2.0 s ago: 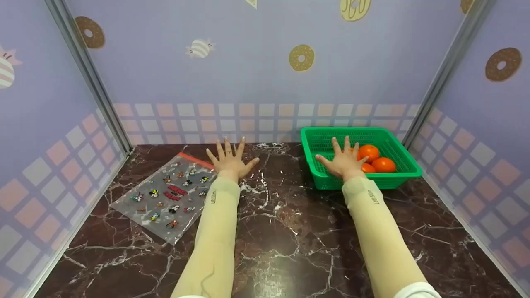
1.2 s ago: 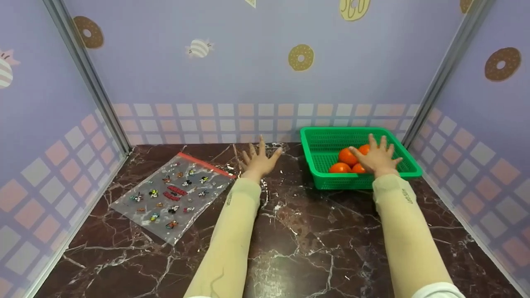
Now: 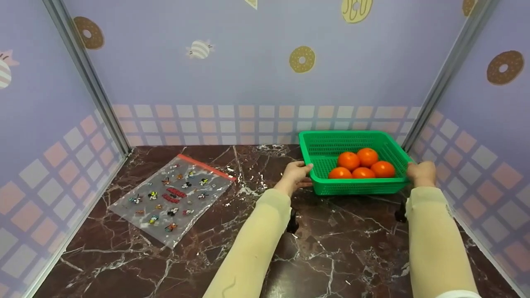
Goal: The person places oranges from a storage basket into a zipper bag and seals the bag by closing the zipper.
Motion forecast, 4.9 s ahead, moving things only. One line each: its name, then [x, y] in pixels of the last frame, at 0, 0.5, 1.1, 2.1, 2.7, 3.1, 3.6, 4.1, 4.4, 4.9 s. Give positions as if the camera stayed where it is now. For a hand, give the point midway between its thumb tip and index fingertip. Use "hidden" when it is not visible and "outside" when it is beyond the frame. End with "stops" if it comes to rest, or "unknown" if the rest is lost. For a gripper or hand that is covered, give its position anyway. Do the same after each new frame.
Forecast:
green plastic basket: [358, 162] [348, 166] [328, 174] [294, 192] stops
clear printed zipper bag with red zip: [172, 198] [172, 198] [172, 198] [172, 198] [172, 198] [172, 198] [172, 198] [170, 197] [171, 209] [170, 208]
orange: [340, 174] [328, 177] [306, 187] [272, 212] stops
orange: [363, 174] [352, 178] [332, 188] [300, 212] stops
left hand: [306, 160] [294, 161] [270, 166] [231, 185] [229, 187] [230, 187] [221, 178] [188, 190] [184, 193] [187, 200]
right hand: [411, 162] [403, 169] [379, 171] [348, 187] [347, 190] [348, 184] stops

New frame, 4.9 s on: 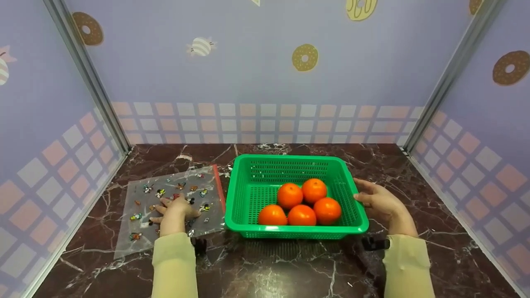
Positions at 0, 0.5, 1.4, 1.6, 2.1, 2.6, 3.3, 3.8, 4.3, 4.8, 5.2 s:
clear printed zipper bag with red zip: [171, 208] [167, 207] [166, 208] [166, 208] [166, 208] [165, 206] [177, 202] [181, 201] stops
left hand: [188, 199] [188, 195] [209, 197] [208, 196] [206, 196] [200, 188] [205, 178] [209, 177] [211, 177] stops
right hand: [350, 184] [349, 184] [349, 183] [349, 183] [349, 184] [349, 184] [350, 184] [349, 183] [353, 175] [328, 167] [295, 163]

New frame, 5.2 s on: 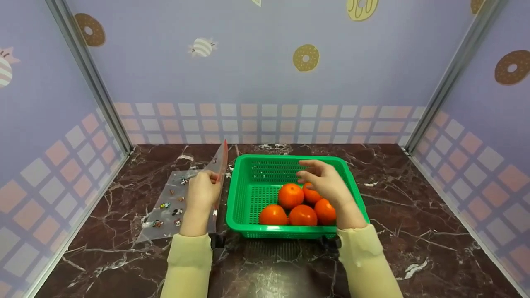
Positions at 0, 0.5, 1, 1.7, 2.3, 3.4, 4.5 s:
clear printed zipper bag with red zip: [185, 199] [186, 199] [188, 198] [192, 193] [207, 188] [212, 186] [219, 188]
left hand: [216, 178] [218, 177] [220, 177] [222, 175] [214, 171] [189, 163] [209, 162]
right hand: [296, 163] [254, 166] [231, 171] [224, 176] [228, 174] [251, 175] [248, 173]

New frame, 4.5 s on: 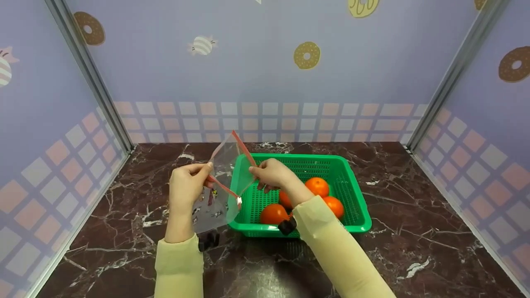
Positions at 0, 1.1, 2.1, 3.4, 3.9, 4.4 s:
orange: [273, 215] [273, 215] [273, 215] [270, 214] [269, 206] [271, 198]
right hand: [249, 172] [266, 184] [257, 203] [261, 210] [260, 198] [262, 187]

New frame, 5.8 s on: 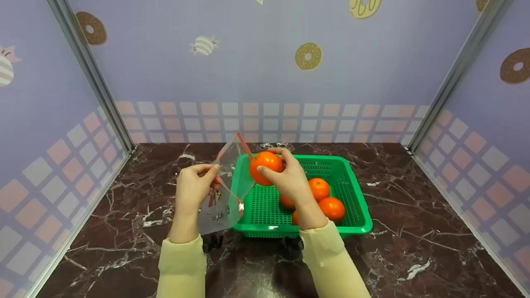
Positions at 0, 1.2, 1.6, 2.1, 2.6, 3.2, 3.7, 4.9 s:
clear printed zipper bag with red zip: [222, 187] [222, 189] [221, 189] [220, 188] [213, 182] [206, 176] [217, 189] [223, 191]
orange: [266, 168] [239, 171] [234, 173] [228, 188] [221, 184] [194, 192] [199, 206] hidden
left hand: [216, 163] [217, 163] [216, 163] [213, 163] [201, 156] [181, 149] [205, 157] [214, 159]
right hand: [261, 156] [230, 161] [227, 166] [244, 157] [248, 159] [243, 150] [248, 163] [267, 175]

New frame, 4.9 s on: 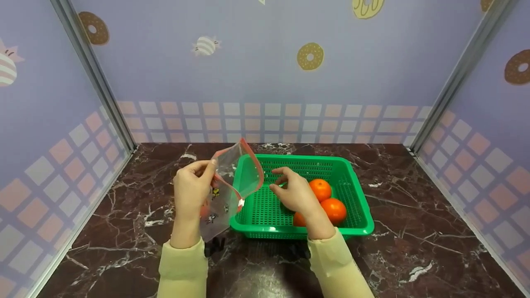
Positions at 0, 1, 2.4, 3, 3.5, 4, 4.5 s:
orange: [301, 219] [301, 219] [299, 216] [295, 212] [294, 206] [290, 197] [289, 187]
right hand: [268, 175] [284, 206] [293, 216] [288, 208] [282, 199] [281, 189] [281, 178]

